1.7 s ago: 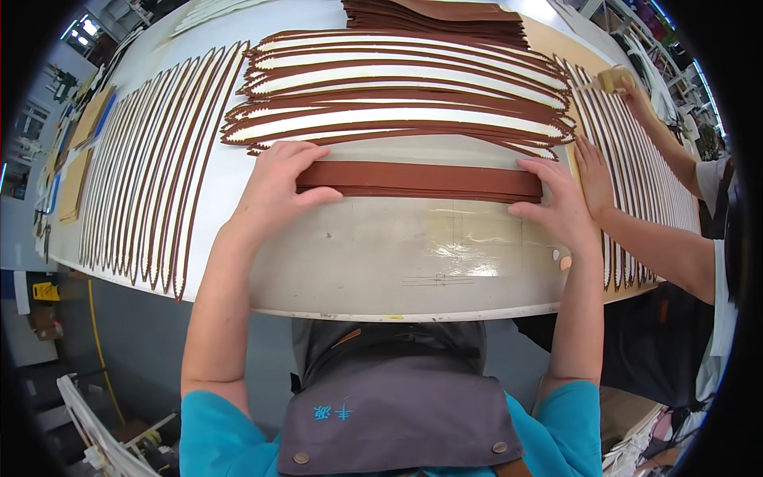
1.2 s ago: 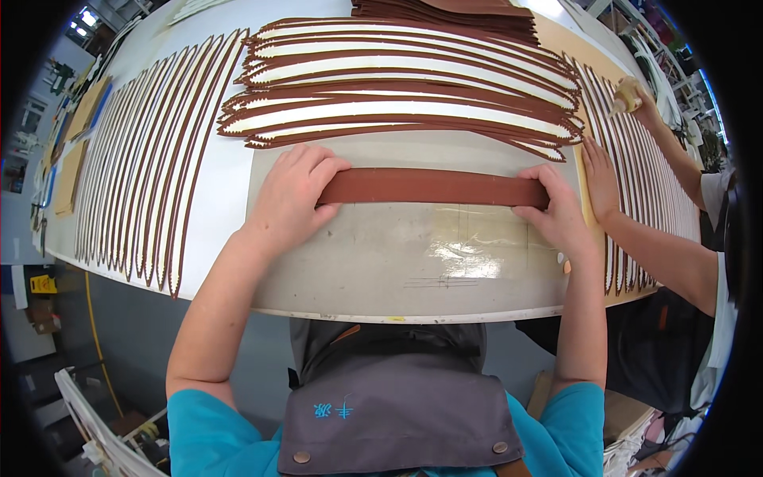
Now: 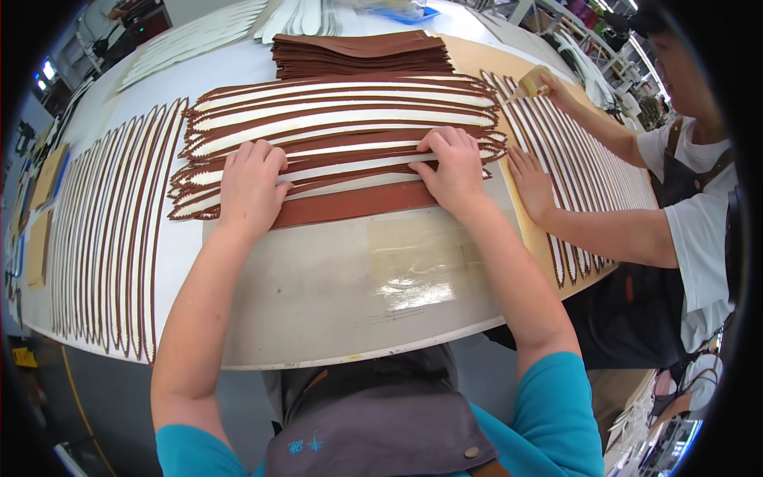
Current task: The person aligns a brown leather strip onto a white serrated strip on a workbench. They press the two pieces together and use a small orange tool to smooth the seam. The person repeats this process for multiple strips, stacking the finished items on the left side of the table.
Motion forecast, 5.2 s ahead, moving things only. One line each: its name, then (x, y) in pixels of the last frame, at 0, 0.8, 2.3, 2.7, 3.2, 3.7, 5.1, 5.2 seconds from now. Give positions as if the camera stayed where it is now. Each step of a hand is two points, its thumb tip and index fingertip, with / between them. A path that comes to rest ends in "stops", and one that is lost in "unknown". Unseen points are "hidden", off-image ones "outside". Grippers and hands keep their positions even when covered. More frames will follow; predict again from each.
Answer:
brown leather strap with white serrated lining: (354, 165) (347, 147) (379, 271) (380, 265) (396, 261) (395, 263) (383, 269) (385, 268)
left hand: (285, 182)/(279, 169) (285, 156)/(270, 163) (250, 279)/(244, 274) (236, 270)/(234, 267) (252, 263)/(250, 259) (256, 270)/(248, 269) (431, 273)/(446, 262) (431, 272)/(446, 262)
right hand: (416, 165)/(424, 151) (410, 144)/(420, 140) (484, 266)/(491, 256) (471, 287)/(489, 255) (487, 274)/(502, 249) stops

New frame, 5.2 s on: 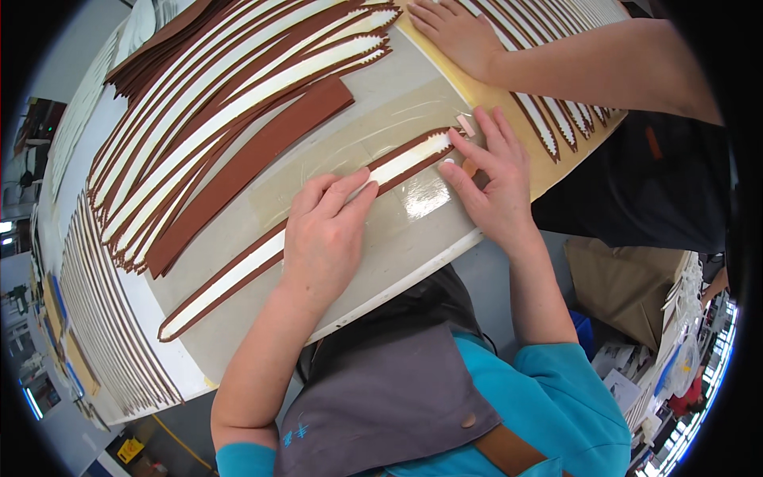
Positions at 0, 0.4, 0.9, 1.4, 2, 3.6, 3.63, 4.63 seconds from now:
brown leather strap with white serrated lining: (298, 230) (300, 229) (290, 236) (292, 233) (280, 245) (261, 252) stops
left hand: (356, 208)/(368, 187) (347, 213)/(367, 187) (354, 213)/(372, 184) (365, 210)/(382, 185) (362, 202)/(373, 171) (353, 215)/(353, 178) (353, 215)/(353, 178) (335, 224)/(344, 196)
right hand: (443, 168)/(452, 135) (441, 169)/(450, 135) (439, 159)/(444, 125) (423, 161)/(416, 136) (404, 183)/(383, 167) (386, 236)/(367, 174) (385, 235)/(367, 174) (392, 229)/(378, 187)

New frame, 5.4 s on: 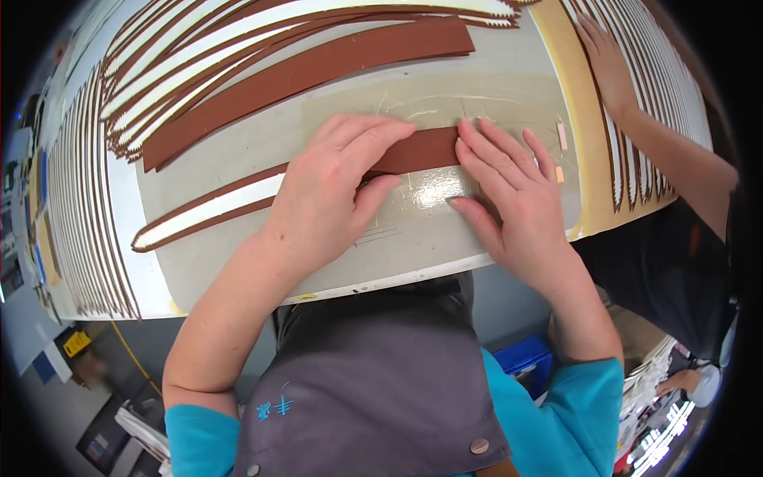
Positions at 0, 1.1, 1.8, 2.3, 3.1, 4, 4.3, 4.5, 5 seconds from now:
left hand: (388, 176)/(411, 138) (371, 199)/(395, 160) (361, 203)/(379, 165) (381, 151)/(382, 128) (365, 175)/(381, 159) (349, 215)/(363, 171) (351, 213)/(362, 169) (343, 215)/(356, 169) (335, 214)/(348, 167)
right hand: (461, 201)/(460, 148) (439, 208)/(423, 150) (461, 192)/(454, 150) (456, 142)/(464, 117) (458, 187)/(457, 158) (465, 188)/(459, 161) (466, 190)/(462, 163) (459, 191)/(457, 163) (456, 193)/(457, 165)

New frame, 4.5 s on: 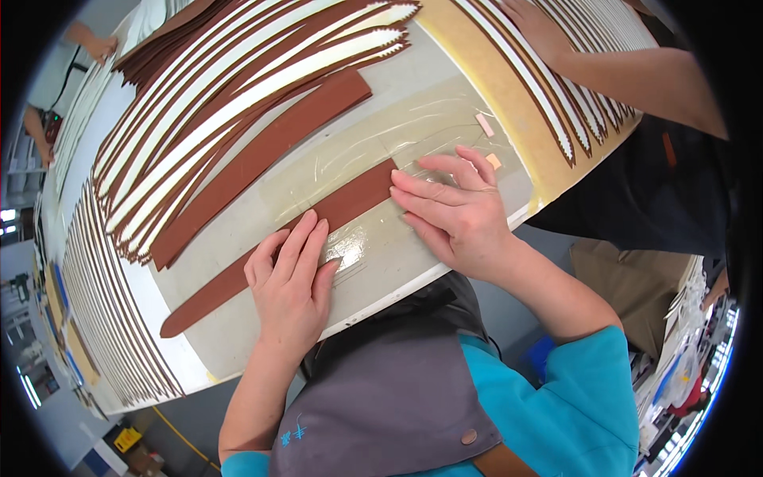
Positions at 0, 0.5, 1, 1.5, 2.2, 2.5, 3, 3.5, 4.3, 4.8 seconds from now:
brown leather strap with white serrated lining: (268, 243) (264, 243) (271, 245) (257, 261) stops
small orange tool: (494, 161) (494, 161) (489, 163) (504, 165) (331, 184) (328, 184) (329, 186) (330, 187) (340, 220) (338, 200)
left hand: (325, 265)/(321, 226) (318, 266)/(315, 225) (326, 259)/(321, 219) (346, 252)/(335, 219) (349, 253)/(330, 219) (348, 254)/(328, 219) (350, 254)/(331, 218) (350, 255)/(329, 219) (342, 257)/(324, 224) (341, 257)/(325, 224)
right hand: (412, 215)/(399, 193) (410, 217)/(399, 194) (498, 162)/(502, 146) (507, 159)/(514, 154) (334, 180)/(332, 173) (329, 178)/(331, 172) (331, 177)/(335, 172) (333, 177)/(337, 173) (349, 214)/(352, 209) (349, 189)/(349, 182)

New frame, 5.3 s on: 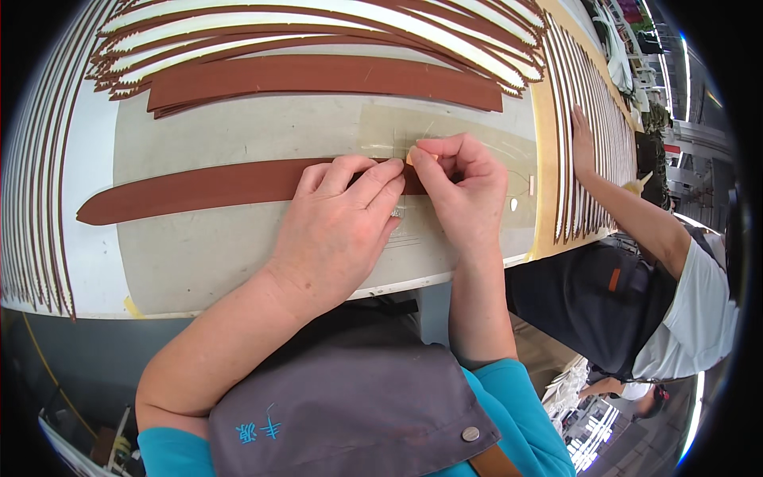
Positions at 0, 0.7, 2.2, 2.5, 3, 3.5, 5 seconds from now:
brown leather strap with white serrated lining: (278, 180) (278, 180) (295, 162) (294, 156) outside (343, 150) (354, 164)
small orange tool: (415, 156) (417, 188) (515, 213) (530, 222) stops
left hand: (386, 223)/(400, 181) (383, 224)/(398, 182) (379, 182)/(390, 154) (389, 173)/(393, 144) unknown
right hand: (415, 152)/(419, 152) (415, 187)/(423, 183) (519, 210)/(524, 208) (501, 235)/(506, 229) (451, 210)/(529, 137) (476, 191)/(493, 145) (485, 202)/(516, 180)

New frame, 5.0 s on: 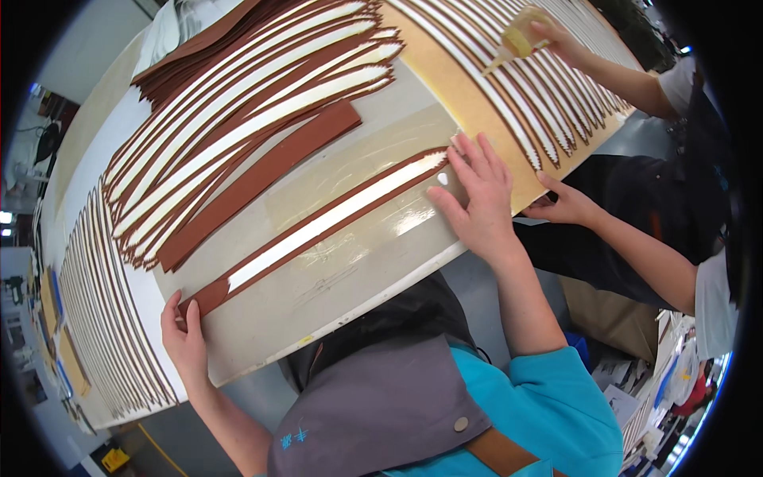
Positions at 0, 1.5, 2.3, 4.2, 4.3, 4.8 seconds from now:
brown leather strap with white serrated lining: (316, 228) (307, 236) (291, 245) (279, 249) stops
left hand: (191, 302)/(181, 291) (368, 216)/(381, 190) (370, 212)/(384, 191) (365, 218)/(357, 191) (360, 221)/(351, 184) (341, 229)/(348, 206)
right hand: (432, 191)/(453, 149) (434, 174)/(435, 145) (395, 191)/(386, 182) (393, 234)/(380, 198) (395, 233)/(383, 194) (396, 232)/(387, 195)

